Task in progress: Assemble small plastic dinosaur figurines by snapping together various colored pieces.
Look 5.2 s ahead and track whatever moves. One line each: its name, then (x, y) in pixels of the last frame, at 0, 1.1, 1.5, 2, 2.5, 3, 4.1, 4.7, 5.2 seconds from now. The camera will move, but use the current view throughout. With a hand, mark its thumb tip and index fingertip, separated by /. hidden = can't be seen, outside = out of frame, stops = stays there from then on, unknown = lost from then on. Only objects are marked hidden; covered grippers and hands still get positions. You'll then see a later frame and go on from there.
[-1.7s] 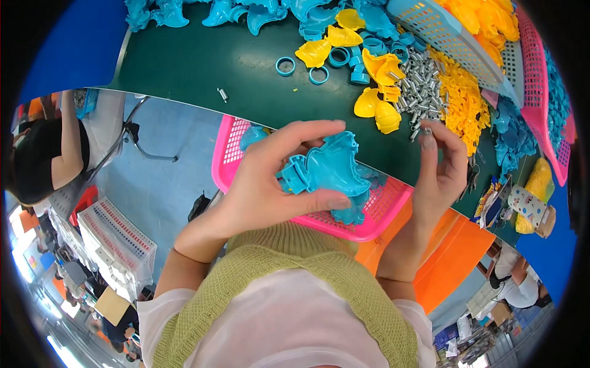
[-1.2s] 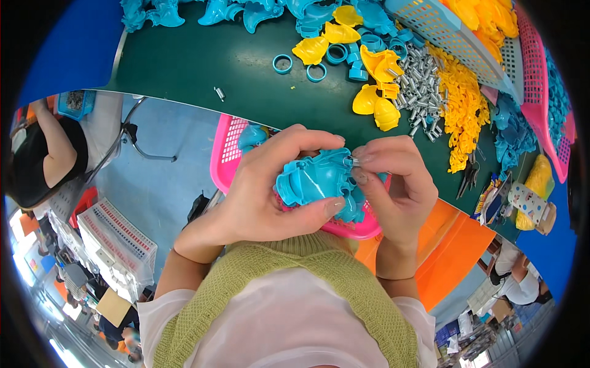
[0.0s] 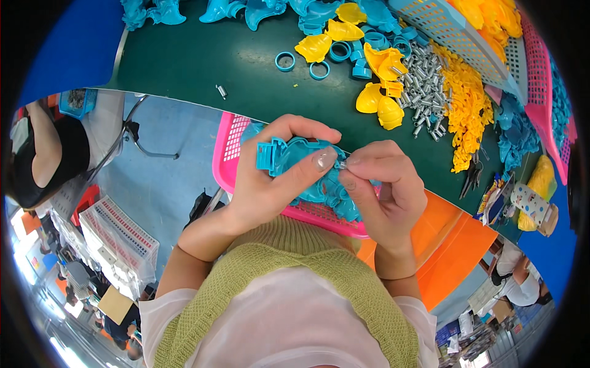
blue dinosaur body half: (295, 158) (335, 152) (342, 157) (351, 170) (337, 170) (340, 176) (325, 178) (325, 178) (327, 161)
small metal spring: (342, 166) (373, 137) (380, 139) (390, 156) (376, 155) hidden hidden hidden (370, 135)
yellow belly piece: (390, 113) (390, 113) (386, 111) (398, 129) (419, 131) (391, 145) (343, 152) (343, 153) (342, 131)
left hand: (327, 156)/(330, 136) (351, 186)/(351, 113) (361, 196)/(356, 115) (362, 217)/(369, 134) (351, 221)/(358, 140) (349, 221)/(357, 149) (338, 218)/(334, 124) (342, 216)/(331, 127) (340, 197)/(326, 98)
right hand: (341, 176)/(353, 170) (442, 145)/(446, 137) (394, 129)/(393, 109) (419, 136)/(419, 112) (418, 131)/(426, 116) (384, 146)/(396, 133) (347, 156)/(353, 140) (350, 157)/(355, 147) (369, 160)/(397, 113)

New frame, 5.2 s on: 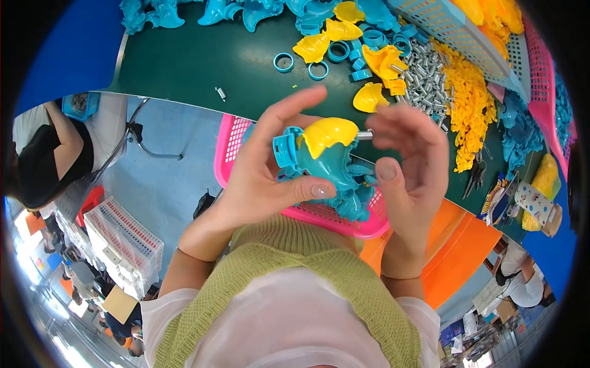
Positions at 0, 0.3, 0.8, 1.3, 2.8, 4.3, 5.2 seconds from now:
blue dinosaur body half: (323, 163) (346, 158) (342, 155) (345, 157) (357, 171) (334, 156) (339, 153)
small metal spring: (365, 135) (357, 126) (326, 121) (329, 121) (349, 134) (317, 116) (325, 116)
yellow belly piece: (329, 134) (326, 152) (312, 153) (315, 155) (331, 167) (301, 150) (310, 146)
yellow spine strip: hidden hidden hidden hidden (370, 151) (343, 137) (348, 136)
left hand: (336, 198)/(321, 99) (333, 197)/(324, 115) (331, 182)/(333, 117) (318, 161)/(337, 116) (339, 191)/(343, 128) (304, 160)/(320, 117) (313, 155)/(324, 116)
right hand: (365, 161)/(392, 112) (363, 163)/(368, 151) (508, 134)/(514, 131) (484, 137)/(488, 132) (386, 165)/(389, 154) (443, 117)/(444, 111) (517, 144)/(523, 145)

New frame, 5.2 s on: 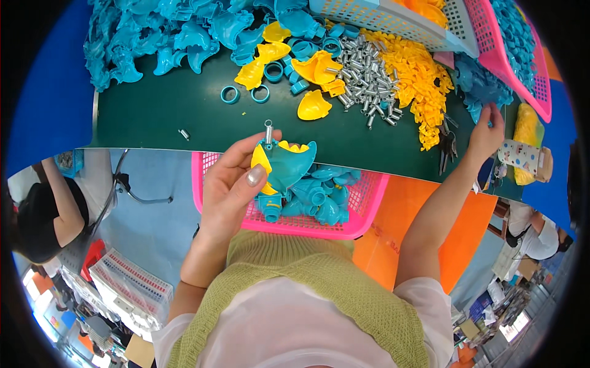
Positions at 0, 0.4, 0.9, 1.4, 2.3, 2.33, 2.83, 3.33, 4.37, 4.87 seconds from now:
blue dinosaur body half: (289, 164) (306, 166) (291, 174) (275, 156) (279, 168) (279, 169) (280, 171) (281, 173) (286, 179) (288, 175)
small metal spring: (268, 133) (283, 136) (270, 138) (263, 146) (300, 166) (299, 167) (299, 169) (298, 172) (293, 192) (297, 186)
yellow belly piece: (261, 164) (276, 169) (259, 170) (273, 173) (282, 190) (282, 190) (287, 190) (293, 190) (270, 195) (273, 183)
yellow spine strip: (293, 146) (309, 149) (296, 154) (285, 135) (291, 144) (290, 145) (290, 146) (290, 148) (303, 164) (308, 176)
matching blue dinosaur body half: (479, 106) (394, 123) (316, 141) (322, 140) (311, 156) (311, 156) (310, 158) (304, 162) (307, 176) (311, 182)
left hand: (262, 170)/(271, 134) (284, 179)/(289, 132) (261, 178)/(276, 135) (289, 190)/(265, 124) (299, 204)/(276, 135) (298, 205)/(275, 136) unknown
right hand: (484, 104)/(491, 103) (406, 124)/(422, 104) (339, 178)/(325, 131) (344, 161)/(343, 120) (320, 193)/(317, 153) (320, 194)/(318, 153) (317, 193)/(315, 154) (308, 198)/(309, 160) (311, 204)/(324, 134) (298, 205)/(301, 161)

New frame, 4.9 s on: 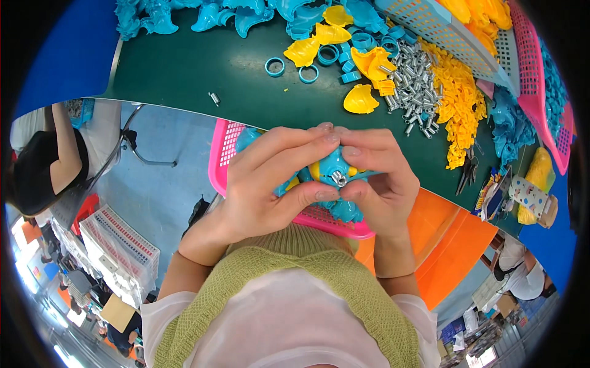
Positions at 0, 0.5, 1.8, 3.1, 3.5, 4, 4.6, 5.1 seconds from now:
blue dinosaur body half: (332, 166) (341, 153) (322, 184) (304, 138) (290, 138) (278, 130) (290, 145) (314, 208)
small metal spring: (339, 178) (313, 173) hidden (290, 173) (275, 174) hidden hidden hidden
yellow belly piece: (314, 170) hidden hidden (321, 155) (305, 153) (298, 152) (309, 191) (316, 218)
yellow spine strip: (353, 171) (350, 169) hidden hidden hidden hidden (264, 150) hidden
matching blue dinosaur body half: (355, 178) (347, 180) (322, 165) (312, 132) (298, 131) (284, 123) (294, 138) (320, 206)
blue plastic ring: (308, 74) (308, 74) (308, 74) (308, 74) (308, 74) (325, 128) (327, 152) hidden
left hand: (328, 194)/(334, 141) (315, 186)/(322, 132) (322, 220)/(323, 147) (291, 126)/(311, 121) (277, 133)/(291, 116) (269, 135)/(269, 109) (299, 166)/(285, 120) (239, 97)/(241, 77)
right hand: (337, 198)/(349, 154) (333, 207)/(349, 134) (352, 210)/(367, 156) (442, 136)/(442, 126) (349, 105)/(352, 94) (332, 148)/(334, 121) (335, 170)/(331, 135) (354, 150)/(347, 135)

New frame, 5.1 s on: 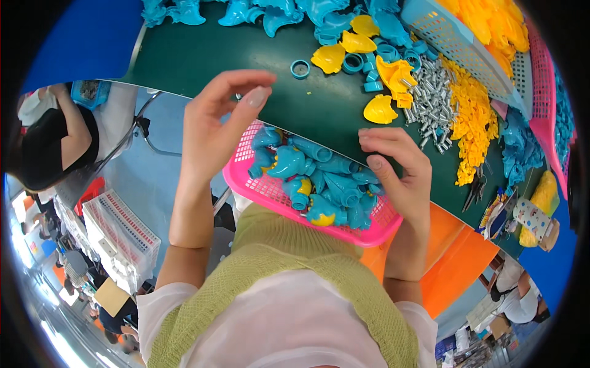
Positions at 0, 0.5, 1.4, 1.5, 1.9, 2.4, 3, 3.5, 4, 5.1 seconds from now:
blue dinosaur body half: hidden hidden (278, 23) (275, 35) (261, 53) (347, 163) (347, 170) (345, 158) (333, 169) (346, 132)
blue dinosaur body half: (279, 19) (279, 19) (294, 60) (299, 73) (264, 42) stops
small metal spring: hidden hidden hidden hidden (425, 145) (420, 155) (376, 170) (373, 157) (357, 162) (374, 108)
left hand: (264, 96)/(267, 77) (275, 36)/(273, 23) (280, 62)/(304, 38) (279, 63)/(298, 45) (257, 51)/(256, 29) (351, 153)/(357, 117) (349, 165)/(357, 149) (356, 153)/(366, 142) (348, 159)/(345, 150) (349, 171)/(355, 101)
right hand: (370, 159)/(365, 144) (374, 140)/(366, 132) (376, 146)/(368, 140) (393, 153)/(385, 146) (428, 148)/(433, 149) (422, 161)/(426, 155) (377, 178)/(387, 169) (371, 167)/(379, 160) (361, 167)/(369, 164) (447, 159)/(451, 150)

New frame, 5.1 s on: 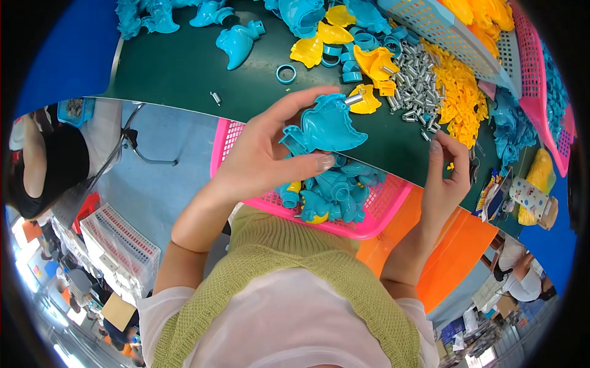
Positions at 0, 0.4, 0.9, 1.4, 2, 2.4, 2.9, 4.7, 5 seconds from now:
blue dinosaur body half: (327, 126) (326, 127) (279, 116) (237, 102) (250, 100) (279, 102) (306, 129) (319, 129) hidden
small metal spring: (354, 98) (348, 97) (299, 78) (245, 60) (261, 60) (294, 69) (333, 99) (347, 104) hidden
left hand: (333, 166)/(335, 93) (326, 162)/(315, 95) (282, 138)/(263, 82) (230, 115)/(216, 71) (250, 116)/(232, 69) (276, 122)/(259, 72) (306, 157)/(296, 91) (319, 157)/(314, 94) unknown
right hand: (436, 144)/(439, 135) (434, 136)/(438, 131) (370, 118)/(372, 109) (322, 97)/(325, 64) (388, 115)/(392, 93) (447, 136)/(454, 125) (421, 112)/(427, 110) (410, 124)/(418, 112) (398, 128)/(406, 117)

